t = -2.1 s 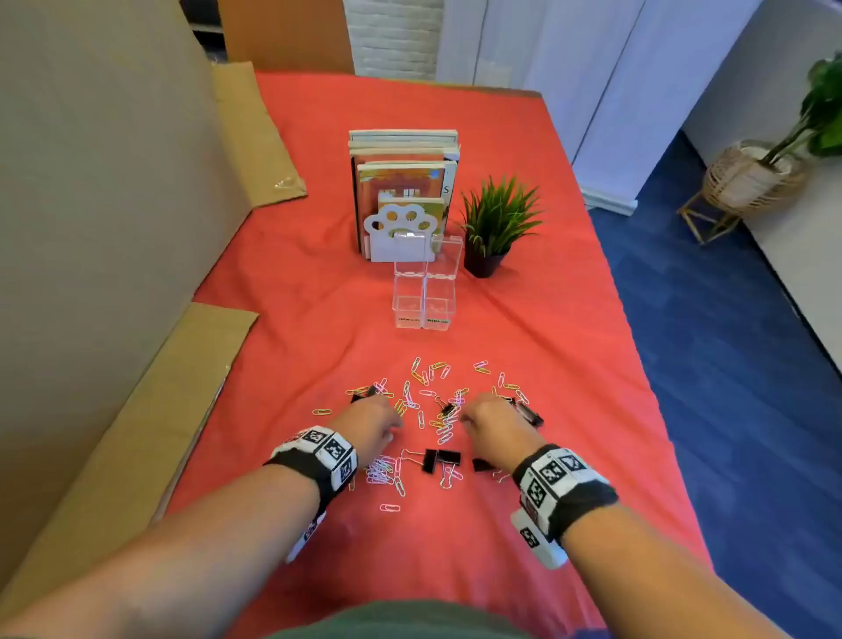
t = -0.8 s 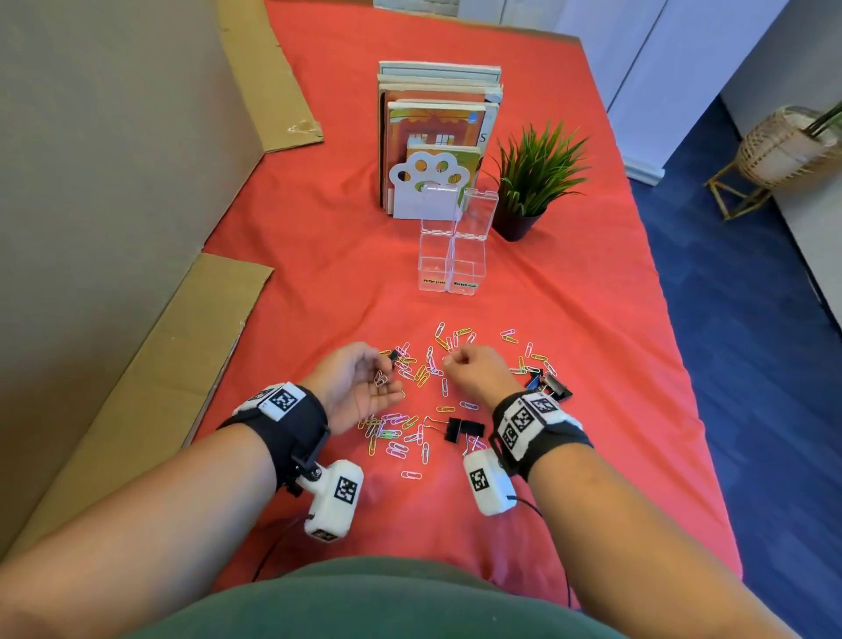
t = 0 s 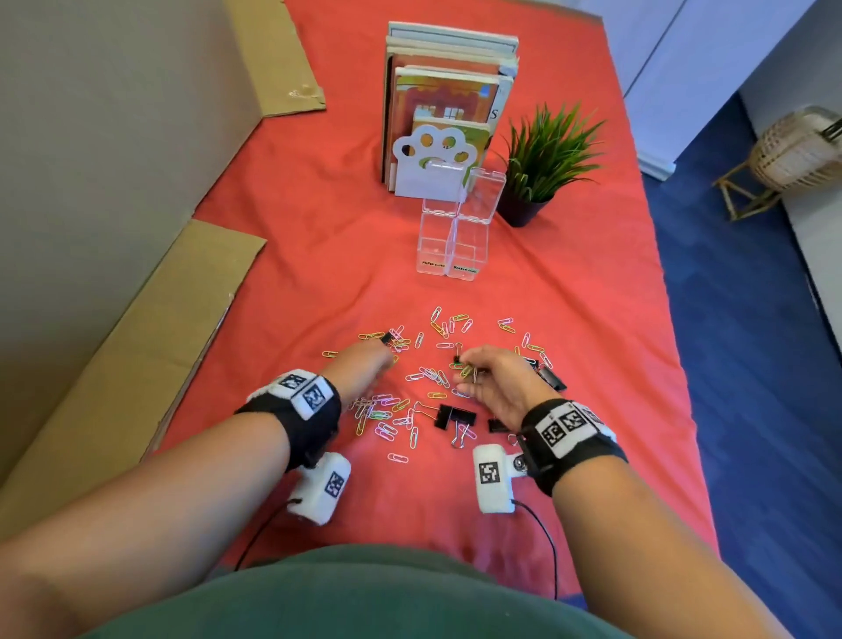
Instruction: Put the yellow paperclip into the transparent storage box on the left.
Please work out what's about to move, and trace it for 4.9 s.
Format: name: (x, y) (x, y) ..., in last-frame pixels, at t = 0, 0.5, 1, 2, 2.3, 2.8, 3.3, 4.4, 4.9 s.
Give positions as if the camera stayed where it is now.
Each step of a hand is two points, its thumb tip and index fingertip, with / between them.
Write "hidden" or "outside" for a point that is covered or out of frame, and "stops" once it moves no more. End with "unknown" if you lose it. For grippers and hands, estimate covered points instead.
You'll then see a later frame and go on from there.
bunch of colored paperclips: hidden hidden (366, 394) hidden hidden (366, 390) (357, 395) (421, 272) (436, 248)
bunch of colored paperclips: (466, 372) hidden hidden hidden hidden (449, 396) hidden (480, 381) (497, 346)
left hand: (393, 359)/(391, 366) (400, 390)/(388, 389) (389, 378)/(384, 382) (386, 404)/(372, 407) (379, 414)/(374, 408) (365, 381)/(381, 378) (383, 360)/(379, 382) (435, 262)/(435, 260) (437, 217)/(431, 221)
right hand: (466, 358)/(463, 357) (424, 377)/(436, 359) (449, 375)/(440, 369) (396, 415)/(398, 411) (394, 427)/(399, 418) (438, 374)/(430, 374) (399, 409)/(420, 392) (483, 370)/(467, 361) (501, 342)/(488, 332)

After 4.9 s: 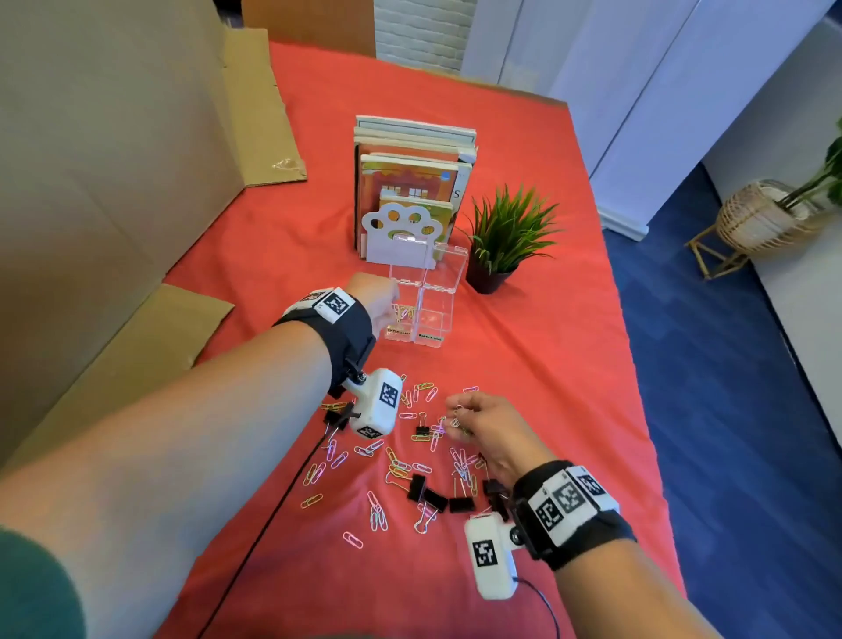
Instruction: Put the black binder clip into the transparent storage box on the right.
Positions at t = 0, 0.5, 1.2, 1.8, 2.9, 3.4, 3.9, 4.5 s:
transparent two-compartment storage box: (421, 308) (421, 308) (421, 308) (421, 308) (417, 300) (406, 348) stops
black binder clip: (335, 419) (335, 419) (340, 427) (389, 462) hidden hidden hidden hidden
black binder clip: (416, 487) (416, 487) (415, 483) (430, 508) (421, 506) (371, 464) (360, 390) (404, 343)
black binder clip: (462, 503) (462, 503) hidden hidden (406, 321) (400, 373) hidden hidden
left hand: (397, 291)/(394, 292) (323, 408)/(334, 393) (343, 434)/(346, 419) (413, 446)/(409, 452) (411, 515)/(433, 492) (379, 469)/(386, 454) (373, 395)/(374, 388) (409, 347)/(411, 339)
right hand: (459, 416)/(445, 406) (437, 310)/(422, 292) (410, 494)/(413, 471) (464, 481)/(461, 484) (401, 331)/(406, 317) (389, 374)/(402, 372) (415, 363)/(421, 368) (470, 389)/(452, 362)

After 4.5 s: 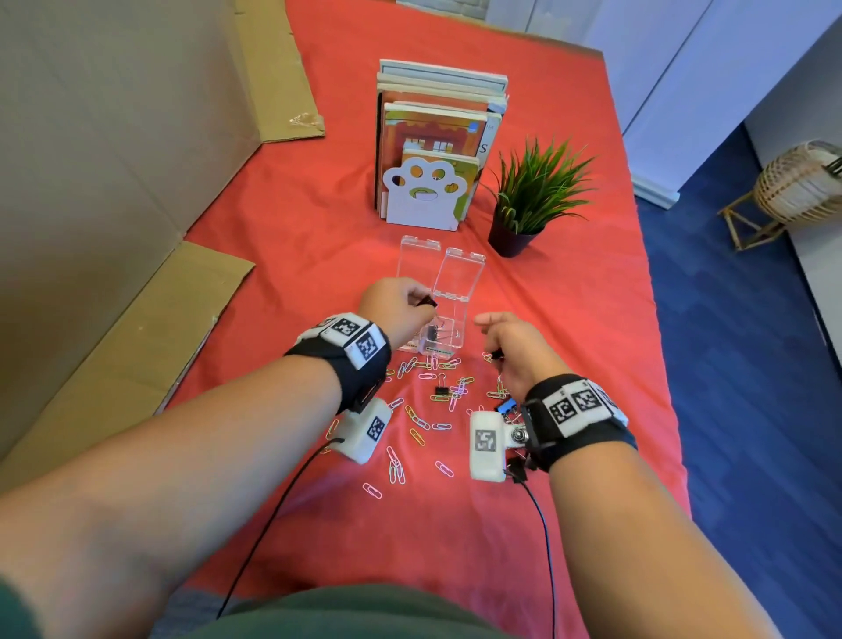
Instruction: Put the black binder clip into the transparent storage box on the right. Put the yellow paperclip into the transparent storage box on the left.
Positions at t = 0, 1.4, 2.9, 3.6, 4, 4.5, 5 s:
left hand: (432, 306)/(434, 299) (356, 362)/(362, 354) (359, 378)/(370, 369) (330, 384)/(357, 359) (326, 382)/(342, 372) (345, 376)/(360, 373) (350, 370)/(358, 370)
right hand: (492, 350)/(474, 323) (445, 381)/(447, 379) (479, 401)/(466, 392) (436, 380)/(428, 356) (438, 395)/(429, 387) (449, 394)/(444, 398) (442, 409)/(440, 397)

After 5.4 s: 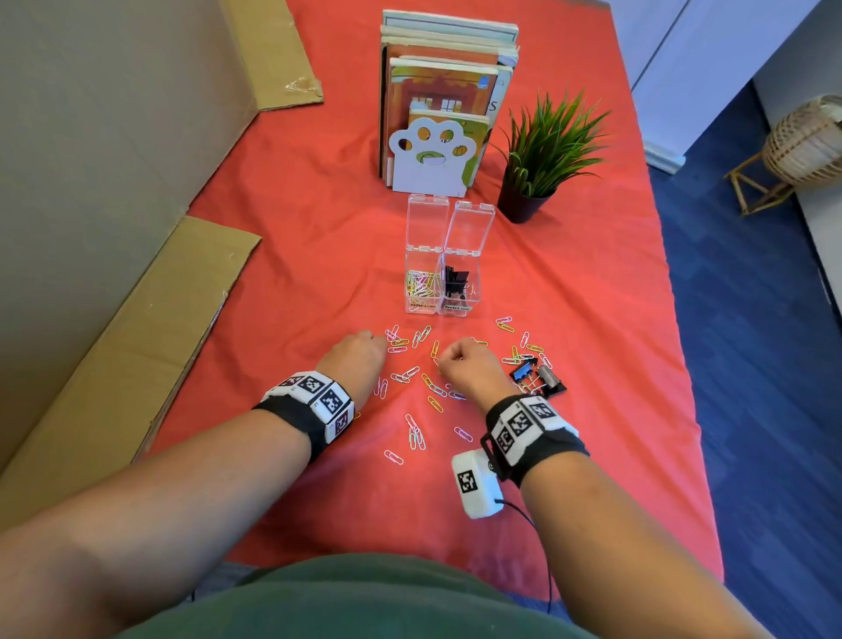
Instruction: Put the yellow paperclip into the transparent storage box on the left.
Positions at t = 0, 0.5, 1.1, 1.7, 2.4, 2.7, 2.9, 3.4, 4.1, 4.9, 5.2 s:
bunch of colored paperclips: hidden hidden hidden hidden (459, 398) hidden hidden hidden hidden (438, 425) (443, 423)
left hand: (365, 363)/(373, 356) (362, 363)/(366, 356) (359, 365)/(369, 356) (361, 373)/(378, 372) (386, 379)/(387, 381) (357, 369)/(365, 367) (376, 378)/(381, 387) (380, 392)/(382, 397) (363, 402)/(346, 402) (372, 367)/(368, 393) (354, 414)/(349, 406)
right hand: (447, 360)/(441, 362) (438, 374)/(435, 362) (448, 391)/(447, 379) (444, 382)/(440, 383) (452, 378)/(444, 370) (441, 376)/(437, 380) (430, 380)/(439, 362) (429, 386)/(433, 375) (408, 415)/(427, 404) (422, 388)/(427, 405) (422, 426)/(435, 411)

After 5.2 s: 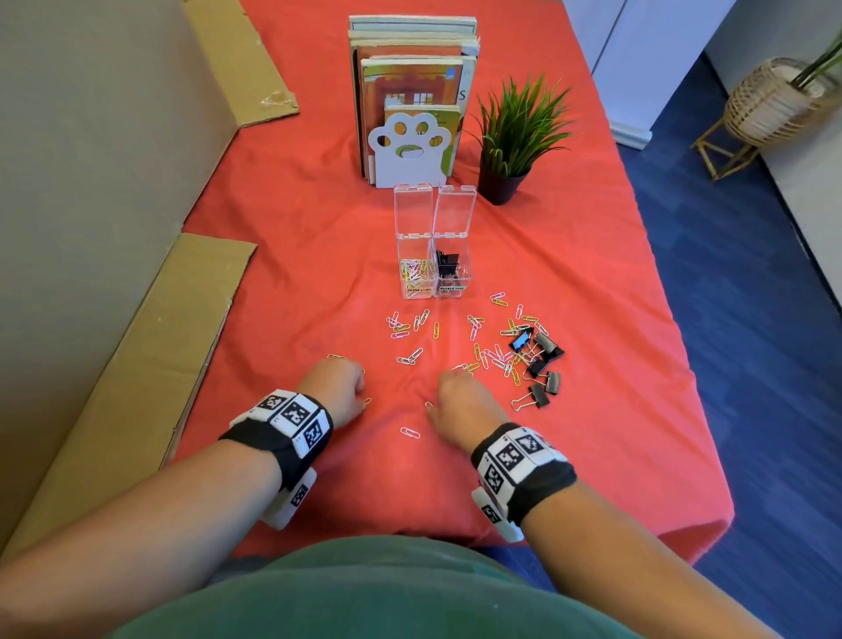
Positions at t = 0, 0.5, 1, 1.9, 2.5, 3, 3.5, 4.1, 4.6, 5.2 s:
bunch of mostly yellow paperclips: (358, 381) (355, 381) (350, 372) (342, 356) (353, 360) (362, 364) hidden hidden hidden hidden
left hand: (367, 397)/(361, 391) (354, 368)/(367, 370) (358, 379)/(355, 374) (339, 341)/(350, 344) (340, 356)/(331, 361) (381, 337)/(384, 349) (401, 381)/(399, 360) (402, 369)/(409, 350) (400, 352)/(405, 363) (423, 356)/(413, 350)
right hand: (433, 402)/(443, 387) (455, 375)/(453, 374) (442, 390)/(432, 380) (448, 372)/(443, 370) (414, 426)/(407, 417) (424, 431)/(412, 426) (438, 438)/(424, 431) (470, 401)/(466, 403) (477, 391)/(478, 396) (480, 406)/(467, 388)

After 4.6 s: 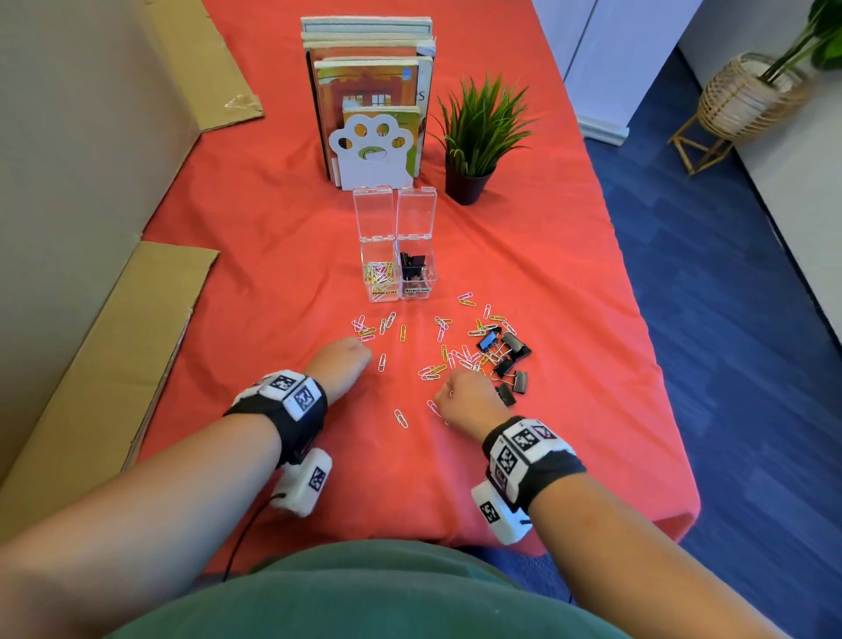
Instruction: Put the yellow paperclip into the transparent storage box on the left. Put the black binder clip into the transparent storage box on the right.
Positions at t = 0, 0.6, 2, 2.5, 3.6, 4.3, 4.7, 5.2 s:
bunch of mostly yellow paperclips: hidden hidden hidden hidden (383, 361) (377, 269) hidden hidden
bunch of colored paperclips: hidden hidden hidden (475, 378) (458, 336) (399, 253) hidden hidden
left hand: (363, 356)/(367, 367) (388, 359)/(379, 353) (408, 416)/(403, 415) (424, 409)/(414, 424) (389, 353)/(395, 353) (345, 283)/(346, 276) (351, 349)/(357, 337) (460, 362)/(469, 338)
right hand: (442, 392)/(444, 398) (446, 408)/(434, 390) (460, 410)/(456, 397) (449, 355)/(451, 356) (451, 321)/(443, 315) (397, 243)/(381, 237) (454, 282)/(440, 271) (540, 354)/(524, 341)

